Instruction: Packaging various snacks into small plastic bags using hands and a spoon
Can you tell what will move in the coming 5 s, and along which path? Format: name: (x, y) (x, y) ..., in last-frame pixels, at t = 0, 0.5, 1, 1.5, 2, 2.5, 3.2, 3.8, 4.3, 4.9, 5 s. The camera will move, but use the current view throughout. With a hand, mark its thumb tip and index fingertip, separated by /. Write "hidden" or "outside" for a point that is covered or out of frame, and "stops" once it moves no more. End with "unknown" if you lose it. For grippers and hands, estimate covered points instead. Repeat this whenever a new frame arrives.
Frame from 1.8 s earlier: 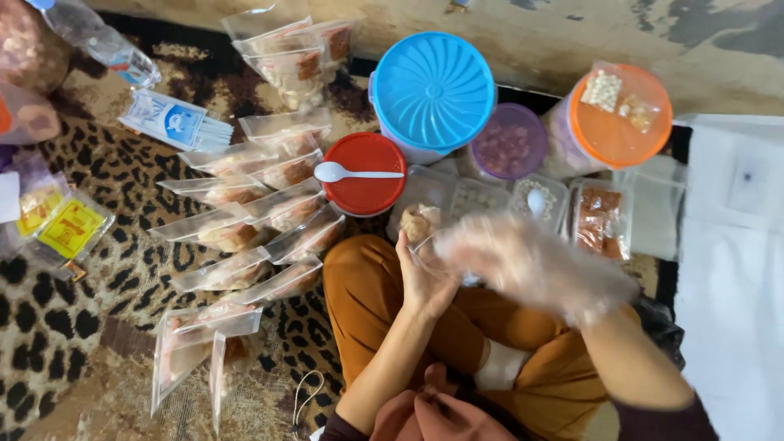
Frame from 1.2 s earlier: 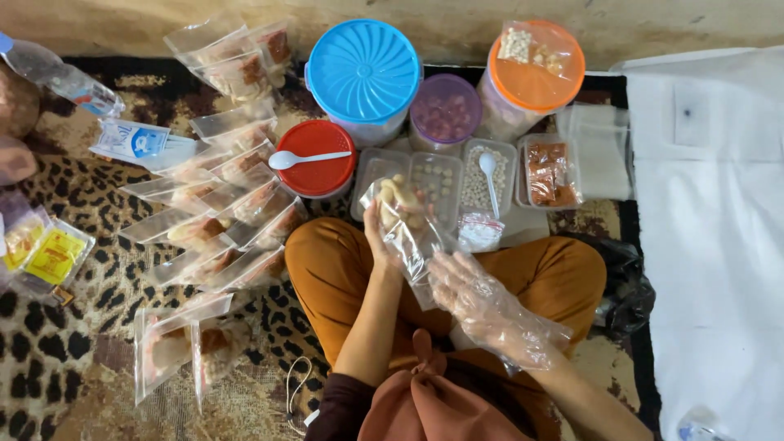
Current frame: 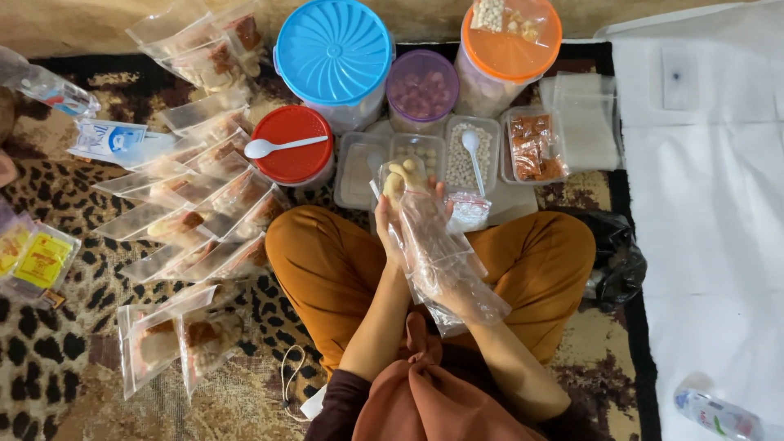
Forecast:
clear plastic snack bag: (420, 233) (403, 216) (409, 213) (417, 209) (416, 210) (413, 213) (413, 208) (415, 201) (414, 198) (421, 195) (421, 196)
orange round lid: (511, 37) (511, 37) (511, 37) (510, 34) (515, 27) (375, 47) (334, 60) stops
small packet of white balls: (488, 15) (488, 15) (488, 15) (488, 15) (482, 11) (341, 37) (303, 49) stops
small packet of golden snacks: (523, 25) (523, 25) (523, 25) (523, 25) (515, 18) (390, 38) (343, 49) stops
pale smooth dumpling: hidden hidden hidden hidden hidden hidden hidden (497, 13) (508, 5) (480, 60) (480, 60)
left hand: (382, 195)/(416, 174) (357, 183)/(382, 169) (363, 177)/(392, 169) (372, 172)/(400, 165) (371, 172)/(394, 164) (368, 176)/(395, 168) (371, 173)/(394, 165) (374, 163)/(395, 156) (376, 162)/(397, 155) (386, 155)/(403, 147) (387, 155)/(404, 148)
right hand: (424, 260)/(413, 226) (468, 270)/(445, 251) (522, 79)/(523, 73) (522, 76)/(525, 82) (504, 59)/(501, 64) (399, 87)/(398, 95) (426, 41)/(436, 48) (493, 31)/(504, 26) (517, 9)/(517, 6) (483, 55)/(494, 64) (499, 67)/(501, 65)

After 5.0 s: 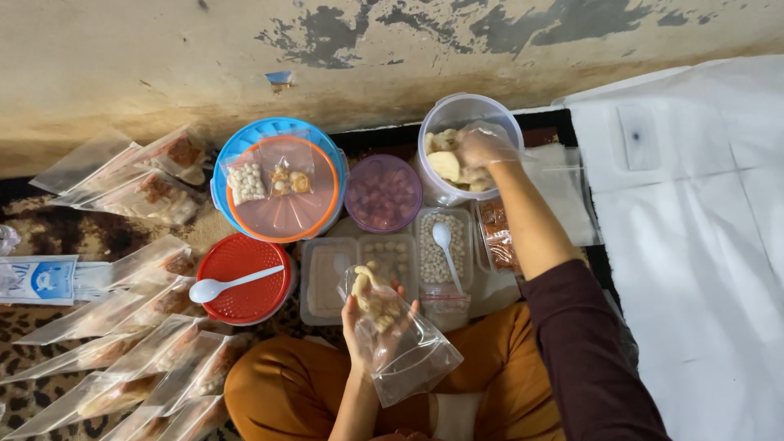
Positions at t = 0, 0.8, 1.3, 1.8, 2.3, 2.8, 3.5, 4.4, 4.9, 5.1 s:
clear plastic snack bag: (396, 334) (398, 330) (398, 329) (398, 329) (394, 330) (396, 339) (392, 341) (387, 349) (388, 429) (386, 439)
pale dumpling with brown filling: hidden hidden hidden hidden hidden hidden (465, 135) outside outside outside
pale ridged dumpling: hidden (490, 130) (491, 128) (480, 153) (469, 178) (469, 178) (469, 178) hidden hidden hidden
left hand: (353, 294)/(371, 275) (354, 289)/(378, 275) (353, 289)/(375, 274) (354, 288)/(378, 273) (350, 291)/(371, 277) (349, 299)/(372, 281) (342, 301)/(366, 287) (337, 327)/(363, 314) (358, 384)/(380, 364) (359, 396)/(379, 369)
right hand: (463, 169)/(464, 165) (502, 114)/(489, 110) (505, 125)/(496, 108) (469, 133)/(450, 123) (456, 154)/(447, 143) (446, 173)/(437, 144) (477, 141)/(475, 143) (474, 433)/(467, 432) outside outside

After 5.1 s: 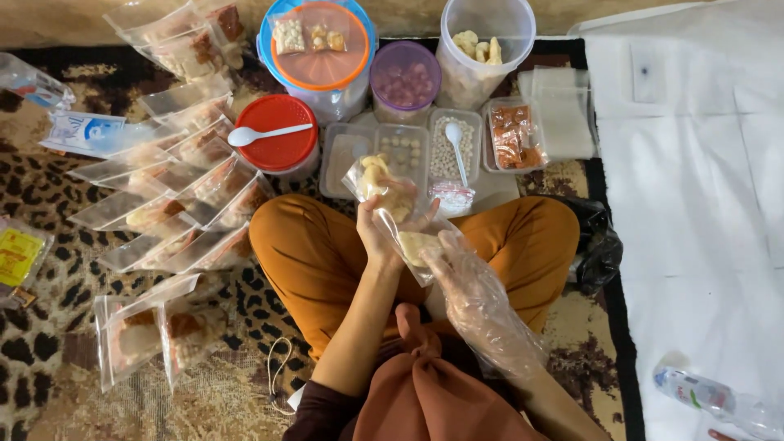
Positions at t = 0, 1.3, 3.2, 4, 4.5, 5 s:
clear plastic snack bag: (397, 216) (410, 238) (378, 201) (394, 202) stops
orange round lid: (320, 43) (320, 43) (320, 43) (369, 39) (501, 19) (489, 7)
small packet of white balls: (289, 36) (289, 36) (289, 36) (342, 26) outside outside
small packet of golden snacks: (328, 38) (328, 38) (328, 38) (379, 38) (513, 23) (502, 16)
pale dumpling with brown filling: (419, 247) (409, 234) (379, 198) (387, 197) stops
left hand: (376, 192)/(394, 183) (391, 201)/(409, 197) (350, 182)/(370, 169) (357, 183)/(377, 171) stops
right hand: (441, 268)/(426, 247) (442, 298)/(412, 262) (444, 226)/(425, 222) (361, 85)/(355, 72) (474, 60)/(481, 56) (464, 50)/(468, 32)

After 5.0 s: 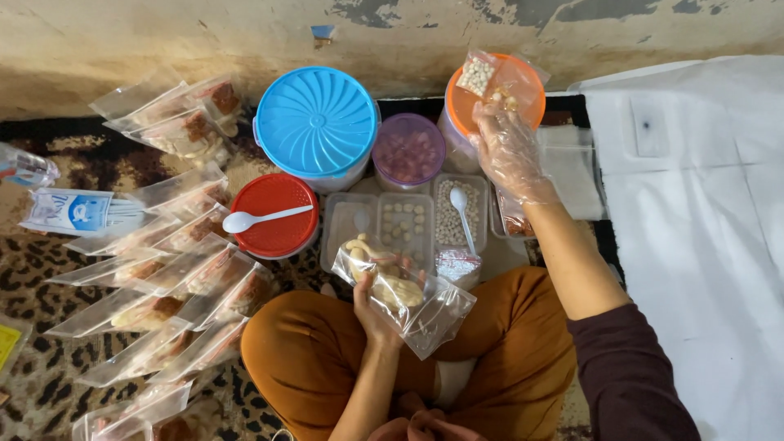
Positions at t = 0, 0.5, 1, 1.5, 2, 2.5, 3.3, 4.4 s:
left hand: (367, 272)/(386, 257) (364, 269)/(385, 259) (364, 276)/(385, 259) (363, 273)/(389, 252) (367, 273)/(392, 255) (380, 275)/(410, 265) (382, 275)/(412, 263) (369, 269)/(396, 249)
right hand: (470, 137)/(474, 119) (470, 145)/(472, 100) (475, 144)/(474, 96) (463, 157)/(469, 107) (444, 364)/(432, 346) (422, 353)/(414, 323) (416, 362)/(394, 305) (416, 358)/(403, 307)

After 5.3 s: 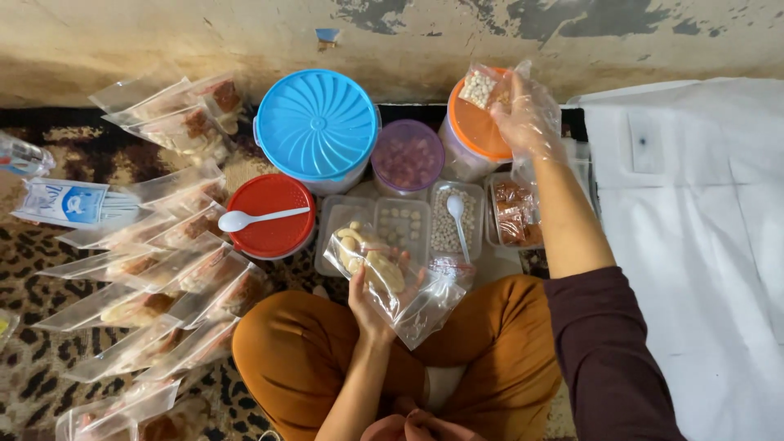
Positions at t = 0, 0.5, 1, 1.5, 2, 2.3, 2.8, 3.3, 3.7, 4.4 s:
clear plastic snack bag: (396, 282) (390, 281) (388, 303) (383, 305) (387, 308) (390, 307) (384, 306) (384, 304) (419, 283) (391, 308)
small packet of golden snacks: (512, 100) (529, 166) (442, 346) (427, 355) (404, 348) (393, 330) (413, 309) (430, 291) (442, 278) hidden
pale dumpling with brown filling: (385, 272) (384, 272) (389, 288) (384, 283) (386, 287) (388, 282) (382, 280) (382, 278) (389, 293) (387, 286)
left hand: (363, 267)/(382, 253) (356, 266)/(378, 250) (363, 278)/(392, 263) (363, 282)/(387, 266) (371, 289)/(392, 267) (372, 284)/(394, 269) (362, 284)/(389, 265) (360, 280)/(389, 261) (350, 284)/(381, 276) (352, 279)/(377, 266)
right hand: (498, 106)/(508, 77) (511, 164)/(522, 146) (441, 355)/(440, 348) (418, 358)/(415, 355) (410, 361)/(390, 344) (406, 348)/(382, 331) (406, 354)/(376, 337) (396, 354)/(381, 342) (468, 260)/(467, 266) (404, 365)/(389, 347)

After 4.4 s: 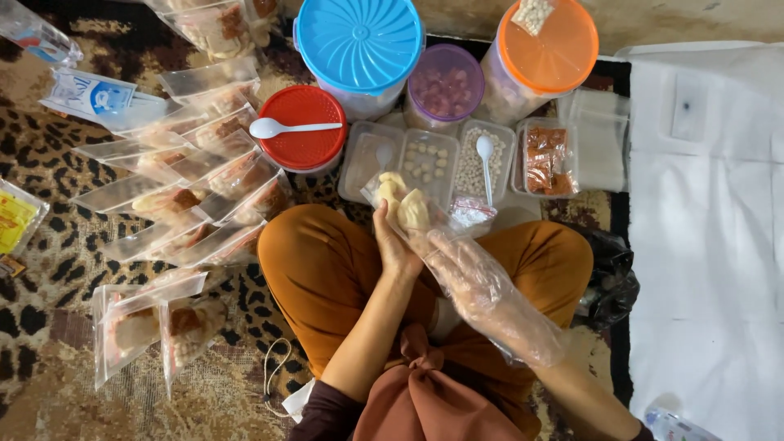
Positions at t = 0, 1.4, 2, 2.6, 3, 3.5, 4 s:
clear plastic snack bag: (420, 223) (418, 205) (416, 198) (423, 217) (419, 224) (415, 227) (421, 224)
small packet of white balls: (532, 15) (532, 15) (548, 8) (454, 231) (424, 235) (419, 241) (420, 222)
pale dumpling with brown filling: (414, 209) (398, 187) (396, 181) (410, 202) stops
left hand: (381, 196)/(405, 191) (378, 187)/(397, 177) (375, 182)/(396, 173) (390, 197)/(406, 190) (397, 202)/(415, 195) (395, 206)/(414, 200) (394, 204)/(417, 193)
right hand: (435, 268)/(422, 248) (549, 72)/(537, 75) (544, 16)/(545, 9) (468, 245)/(467, 244) (461, 262)/(421, 238) (430, 270)/(416, 260) (445, 260)/(424, 243)

